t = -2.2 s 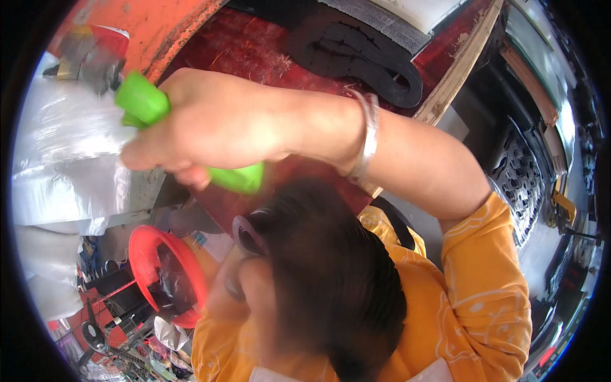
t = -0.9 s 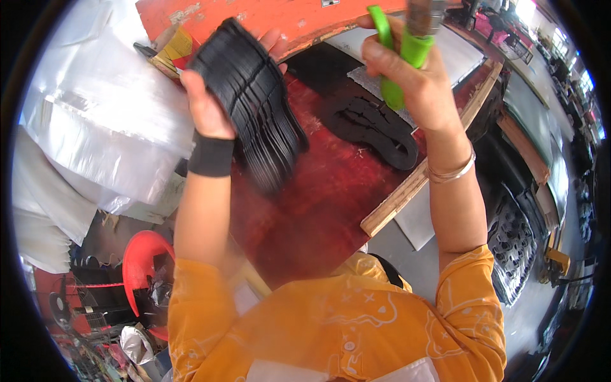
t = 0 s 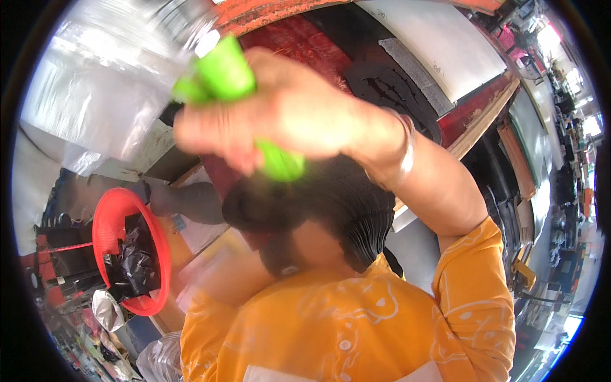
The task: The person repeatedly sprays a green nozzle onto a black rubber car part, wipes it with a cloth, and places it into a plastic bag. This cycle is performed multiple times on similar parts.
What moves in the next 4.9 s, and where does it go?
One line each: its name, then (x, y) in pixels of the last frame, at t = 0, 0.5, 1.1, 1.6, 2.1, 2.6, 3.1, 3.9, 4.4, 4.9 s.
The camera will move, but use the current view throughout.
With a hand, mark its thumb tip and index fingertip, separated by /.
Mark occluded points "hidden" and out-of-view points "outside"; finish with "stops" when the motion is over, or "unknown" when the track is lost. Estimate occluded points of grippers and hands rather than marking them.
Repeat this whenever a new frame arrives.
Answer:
green air blow gun: (234, 81) (377, 59) (336, 74) stops
thick stack of black sole cutouts: (320, 201) (322, 182) (376, 179) (326, 152) (342, 156) (326, 164) (325, 169) (293, 324) (279, 346) (280, 346)
left hand: (362, 273)/(379, 230) (366, 267)/(374, 208) (270, 183)/(392, 245) (286, 220)/(262, 97) (305, 188)/(289, 122) (297, 198)/(287, 136) (323, 192)/(295, 149) (285, 300)/(273, 300) (313, 333)/(291, 354) (311, 340)/(295, 352)
right hand: (186, 139)/(211, 137) (358, 85)/(364, 72) (440, 195)/(328, 95) (346, 171)/(325, 106) (395, 173)/(383, 123) (370, 181)/(359, 118) (359, 181)/(308, 135) (299, 374)/(296, 364) (269, 352)/(261, 344) (270, 350)/(257, 338)

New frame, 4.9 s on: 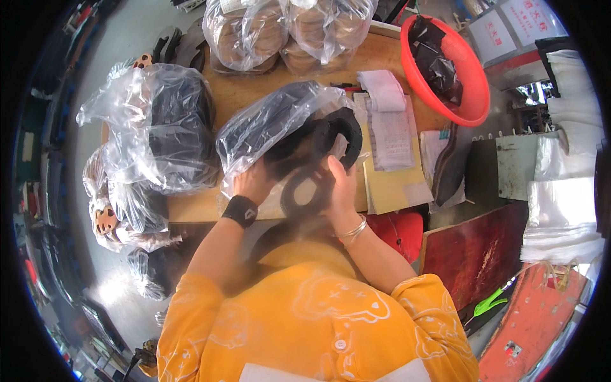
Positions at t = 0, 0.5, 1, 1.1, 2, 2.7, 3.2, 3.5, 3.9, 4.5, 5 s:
green air blow gun: (487, 305) (487, 305) (487, 305) (487, 305) (488, 288) (454, 360) (474, 346) (478, 348) (497, 330) (495, 352) (503, 338)
thick stack of black sole cutouts: (322, 164) (296, 149) (293, 152) (293, 151) hidden hidden hidden hidden hidden hidden hidden
thin stack of black sole cutouts: (452, 336) (452, 336) (452, 336) (452, 336) (452, 336) (452, 333) (470, 354) (486, 364) (492, 378) hidden hidden
left hand: (272, 183)/(262, 153) (258, 173)/(256, 164) (245, 169)/(247, 164) (245, 169)/(248, 166) (451, 286)/(461, 276) (461, 305)/(478, 296) (475, 321)/(490, 319) (482, 335)/(492, 332) (507, 327)/(490, 339) (482, 299)/(473, 306) (476, 289)/(469, 294)
right hand: (333, 156)/(339, 142) (297, 155)/(307, 150) (324, 133)/(325, 133) (322, 132)/(326, 133) (481, 293)/(485, 294) (453, 359)/(453, 361) (472, 344)/(476, 339) (475, 344)/(477, 347) (490, 327)/(495, 320) (488, 346)/(504, 350) (507, 330)/(504, 331)

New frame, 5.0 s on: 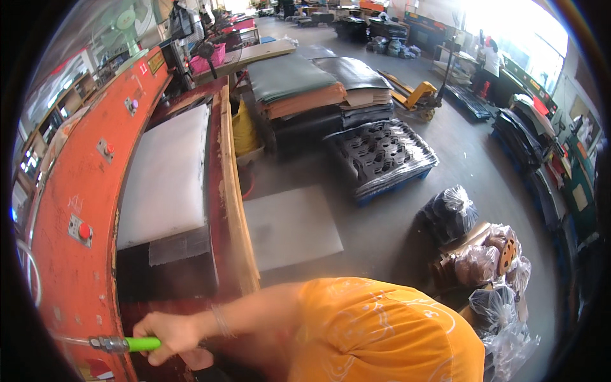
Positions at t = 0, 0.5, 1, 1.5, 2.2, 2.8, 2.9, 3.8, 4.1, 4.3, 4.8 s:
green air blow gun: (146, 344) (138, 289) (162, 359) (161, 374) (159, 344) (159, 319) (161, 302) (139, 344) (136, 365) (136, 374) (133, 375)
thin stack of black sole cutouts: hidden outside (219, 375) (226, 381) (216, 367) (160, 371) (163, 351) (213, 357) (212, 361) (213, 364) (217, 367)
left hand: (176, 335)/(181, 327) outside/(140, 381) (164, 348)/(179, 326) (166, 343)/(186, 328) (166, 344)/(193, 319) (152, 343)/(161, 340) (195, 358)/(189, 349) (280, 368)/(246, 362) (281, 366)/(248, 362) stops
right hand: (154, 361)/(150, 351) (131, 295)/(125, 274) (172, 367)/(173, 362) outside/(171, 379) (157, 342)/(161, 338) (135, 302)/(131, 289) (138, 284)/(130, 272) (143, 352)/(142, 343) (144, 375)/(141, 373) outside/(148, 381) outside

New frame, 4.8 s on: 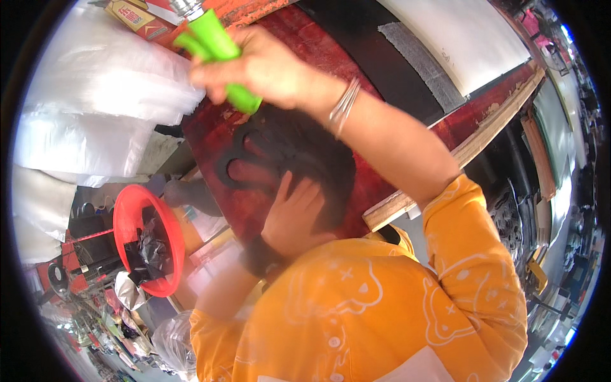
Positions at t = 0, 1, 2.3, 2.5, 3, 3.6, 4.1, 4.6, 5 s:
green air blow gun: (223, 53) (297, 44) (380, 25) (444, 29) (437, 62) (404, 65) (508, 75) (375, 99) (358, 107)
thin stack of black sole cutouts: (294, 160) (293, 156) (263, 158) (274, 147) (340, 151) (342, 155) (347, 34) (308, 147) (294, 137)
left hand: (331, 236)/(318, 198) (333, 235)/(319, 198) (299, 190)/(304, 173) (262, 116)/(299, 101) (331, 78)/(358, 114) (325, 80)/(374, 103) (342, 88)/(345, 65) (319, 231)/(319, 168) (317, 228)/(310, 173)
right hand: (191, 80)/(197, 79) (273, 68)/(272, 69) outside outside (428, 59)/(422, 48) (396, 81)/(395, 76) (535, 53)/(509, 22) (352, 129)/(348, 121) (340, 140)/(336, 131)

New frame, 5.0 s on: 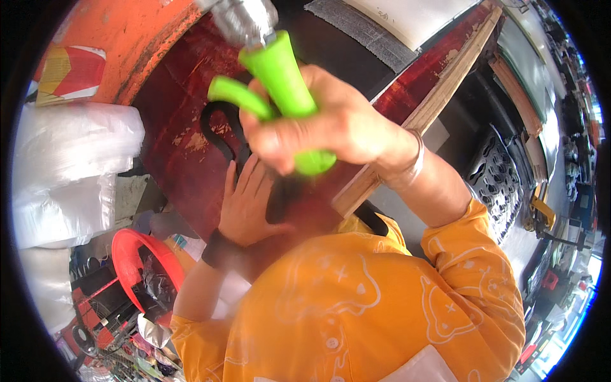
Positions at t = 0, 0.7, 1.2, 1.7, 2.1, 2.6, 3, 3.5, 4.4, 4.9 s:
green air blow gun: (290, 95) (287, 25) (190, 33) (173, 126) (217, 72) (229, 95) (192, 130) stops
thin stack of black sole cutouts: (243, 143) (243, 147) (228, 166) (242, 184) (232, 177) (209, 214) (237, 206) (260, 164) (261, 176) (215, 194)
left hand: (292, 226)/(269, 174) (274, 212)/(253, 192) (269, 225)/(253, 213) (274, 230)/(257, 220) (274, 231)/(254, 217) (209, 271)/(230, 222) (217, 269)/(235, 224) (233, 214)/(218, 203) (225, 211)/(213, 201) (198, 216)/(178, 234)
right hand: (245, 147)/(248, 135) (226, 60)/(232, 52) (155, 82)/(164, 75) (145, 155)/(147, 142) (151, 125)/(159, 115) (208, 164)/(152, 93) (293, 177)/(269, 164) (319, 124)/(299, 104) (299, 148)/(287, 138) (251, 141)/(226, 152)

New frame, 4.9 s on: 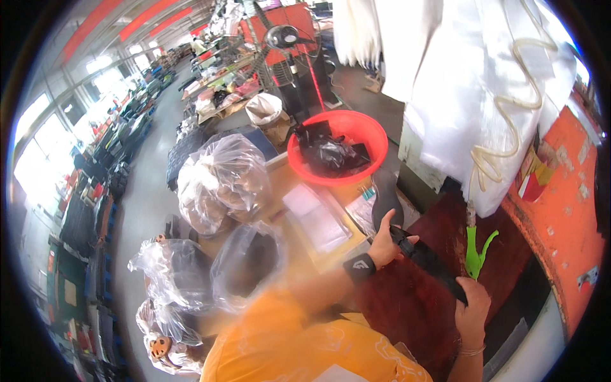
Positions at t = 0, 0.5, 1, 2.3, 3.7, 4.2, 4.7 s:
green air blow gun: (473, 258) (473, 258) (473, 258) (494, 273) (504, 248) (464, 226) (487, 256)
thin stack of black sole cutouts: (430, 263) (427, 294) (436, 292) (417, 273) (405, 294) (404, 295) (419, 290)
left hand: (411, 239)/(397, 213) (405, 256)/(418, 258) (404, 278)/(406, 268) (398, 269)/(410, 271) (396, 253)/(429, 237) (397, 258)/(420, 249) (422, 258)/(423, 260)
right hand: (460, 296)/(460, 282) (466, 313)/(465, 306) (478, 281)/(495, 254) (472, 268)/(475, 263) (493, 237)/(484, 237) (452, 237)/(457, 233) (463, 252)/(450, 230)

